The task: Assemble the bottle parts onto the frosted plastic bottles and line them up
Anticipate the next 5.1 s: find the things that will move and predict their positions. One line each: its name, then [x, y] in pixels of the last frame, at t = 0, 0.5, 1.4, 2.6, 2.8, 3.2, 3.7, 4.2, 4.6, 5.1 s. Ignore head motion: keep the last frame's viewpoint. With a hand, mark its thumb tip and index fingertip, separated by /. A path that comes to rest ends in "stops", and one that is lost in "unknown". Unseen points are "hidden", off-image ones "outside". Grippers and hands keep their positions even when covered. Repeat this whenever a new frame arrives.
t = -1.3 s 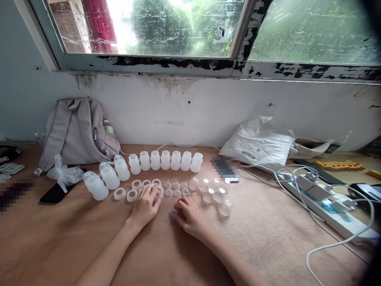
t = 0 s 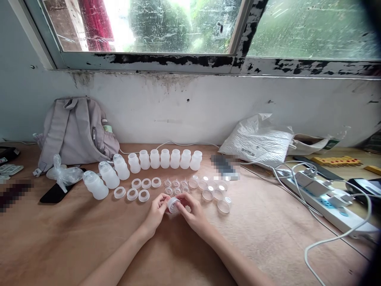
left hand: [170, 196]/[172, 201] [174, 202]/[175, 204] [176, 209]/[179, 201] [174, 212]/[178, 202] [174, 212]/[178, 202] [174, 212]/[178, 202] [172, 207]/[171, 201] [172, 203]/[171, 205] [170, 199]/[172, 201] [168, 195]/[170, 204]
right hand: [178, 203]/[175, 202] [175, 200]/[176, 204] [177, 205]/[180, 204] [178, 206]/[180, 206] [178, 206]/[180, 206] [178, 205]/[179, 206] [174, 204]/[178, 204] [173, 202]/[176, 206] [175, 201]/[174, 203] [172, 207]/[179, 218]

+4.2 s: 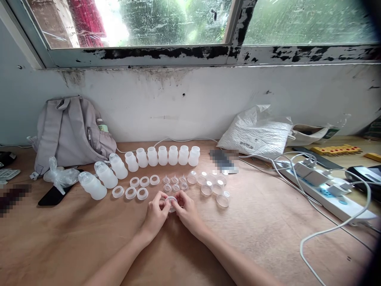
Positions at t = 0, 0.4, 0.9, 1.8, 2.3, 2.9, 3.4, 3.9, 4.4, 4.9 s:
frosted plastic bottle: [132, 162] [132, 162] [132, 162] [132, 161] [152, 189] [167, 197] [165, 197] [165, 198] [166, 201] [169, 206]
white screw ring: [171, 203] [168, 199] [166, 199] [179, 185] [182, 182] [181, 184] [178, 190] [178, 194] stops
clear silicone nipple: [171, 204] [171, 199] [169, 200] [183, 187] [186, 185] [186, 184] [183, 188] [184, 191] [184, 194] [184, 190]
left hand: [171, 200]/[170, 202] [168, 196]/[170, 198] [165, 192]/[168, 201] [134, 159]/[131, 153] [149, 184]/[150, 181] [174, 204]/[169, 187] [168, 203]/[168, 187] [169, 205]/[169, 189] [170, 208]/[171, 191] [173, 203]/[178, 196]
right hand: [172, 199]/[174, 203] [173, 198]/[172, 200] [170, 204]/[178, 214] [185, 188]/[186, 195] [189, 186]/[187, 191] [190, 186]/[188, 186] [188, 187]/[186, 188] [188, 187]/[193, 197] [186, 189]/[194, 199] [183, 195]/[177, 186]

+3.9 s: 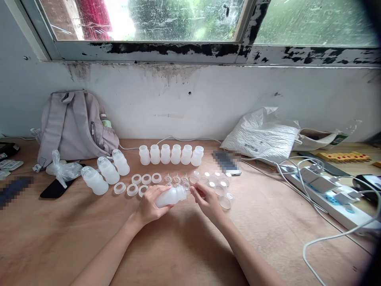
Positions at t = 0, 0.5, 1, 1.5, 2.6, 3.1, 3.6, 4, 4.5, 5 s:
frosted plastic bottle: [167, 197] [168, 199] [171, 204] [170, 195] [170, 200] [170, 202] [170, 201] [173, 198] [172, 199] [162, 182]
white screw ring: [181, 193] [182, 196] [182, 193] [180, 187] [182, 192] [183, 194] [181, 192] [179, 187] [172, 189] [158, 171]
clear silicone nipple: [187, 191] [187, 194] [187, 189] [184, 183] [187, 188] [188, 190] [186, 189] [183, 183] [172, 184] [157, 164]
clear dome cap: hidden hidden hidden [207, 187] [190, 187] [189, 189] [186, 189] [182, 184] [172, 185] [156, 164]
left hand: [171, 204]/[172, 188] [172, 207]/[174, 190] [176, 202]/[180, 195] [175, 199]/[174, 187] [176, 203]/[178, 192] [178, 205]/[177, 193] [175, 205]/[173, 189] [180, 205]/[176, 185] [179, 205]/[166, 178] [157, 165]/[156, 159]
right hand: [191, 187]/[196, 197] [189, 189]/[197, 199] [186, 195]/[180, 186] [202, 180]/[204, 175] [196, 183]/[190, 181] [195, 184]/[190, 186] [192, 187]/[187, 180] [185, 193]/[185, 178] [188, 192]/[185, 180] [190, 189]/[187, 180]

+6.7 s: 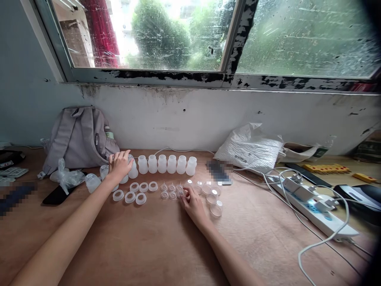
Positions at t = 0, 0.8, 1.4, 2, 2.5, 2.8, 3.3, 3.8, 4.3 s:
white screw ring: [141, 199] [141, 198] [170, 208] [169, 205] [168, 205] [169, 206] [169, 205] [172, 207] [166, 202]
clear silicone nipple: [180, 193] [168, 211] [170, 208] [170, 205] [168, 205] [169, 206] [169, 205] [171, 208] [167, 203]
left hand: [133, 159]/[131, 151] [145, 200]/[145, 200] [173, 213]/[175, 206] [166, 200]/[167, 203] [165, 196]/[168, 197] [170, 201]/[171, 203] [169, 202]/[172, 201] [169, 210]/[175, 202] [165, 199]/[169, 199]
right hand: [183, 195]/[182, 191] [175, 206]/[171, 205] [180, 201]/[175, 199] [178, 208]/[170, 201] [172, 201]/[169, 201] [171, 200]/[171, 204] [170, 203]/[173, 204] [173, 205]/[175, 205] [171, 200]/[170, 201]

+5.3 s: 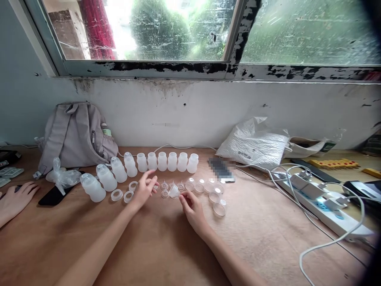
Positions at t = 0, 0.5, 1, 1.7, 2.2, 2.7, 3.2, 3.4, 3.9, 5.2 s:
frosted plastic bottle: [142, 163] [143, 165] [161, 201] [162, 201] [162, 206] [162, 207] [164, 214] [165, 211] [164, 202] [168, 209]
white screw ring: [174, 191] [176, 190] [176, 190] [175, 195] [175, 202] [175, 200] [175, 201] [177, 200] [174, 194] [180, 204]
clear silicone nipple: [178, 194] [180, 192] [180, 191] [181, 194] [181, 200] [181, 197] [181, 197] [182, 196] [178, 191] [185, 202]
clear dome cap: [190, 184] [190, 184] [190, 184] [190, 184] [190, 184] [190, 184] [190, 184] [190, 184] [191, 186] [185, 201]
left hand: [156, 177]/[156, 171] [146, 164]/[145, 163] [159, 200]/[161, 196] [164, 207]/[165, 193] [166, 212]/[169, 196] [167, 209]/[171, 198] [170, 209]/[175, 213] [174, 213]/[176, 207] [169, 208]/[167, 192] [174, 219]/[174, 201]
right hand: [181, 197]/[180, 202] [183, 195]/[182, 198] [183, 194]/[182, 196] [185, 194]/[183, 194] [183, 194]/[191, 207] [185, 194]/[184, 197] [180, 202]/[173, 191] [179, 200]/[174, 191] [192, 188]/[191, 178] [186, 193]/[188, 198]

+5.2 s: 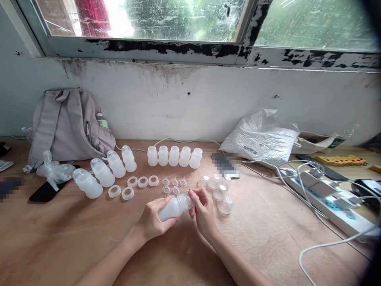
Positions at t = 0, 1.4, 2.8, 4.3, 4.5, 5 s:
frosted plastic bottle: [171, 209] [172, 207] [148, 167] [140, 159] stops
white screw ring: [183, 203] [184, 201] [147, 156] [139, 151] stops
white screw ring: [153, 180] [153, 180] [153, 180] [153, 180] [155, 182] [169, 206]
clear silicone nipple: [189, 200] [189, 198] [147, 150] [138, 146] stops
clear silicone nipple: [176, 190] [176, 190] [176, 190] [176, 192] [169, 205] [169, 205]
clear dome cap: [189, 199] [189, 198] [147, 150] [138, 147] stops
left hand: [177, 218]/[177, 199] [174, 214]/[174, 195] [152, 155]/[150, 148] [155, 186]/[154, 184] [157, 189]/[157, 186] [172, 213]/[173, 200]
right hand: [191, 192]/[192, 196] [185, 193]/[182, 193] [185, 192]/[183, 189] [179, 193]/[177, 190] [173, 205]/[172, 201] [182, 192]/[179, 196]

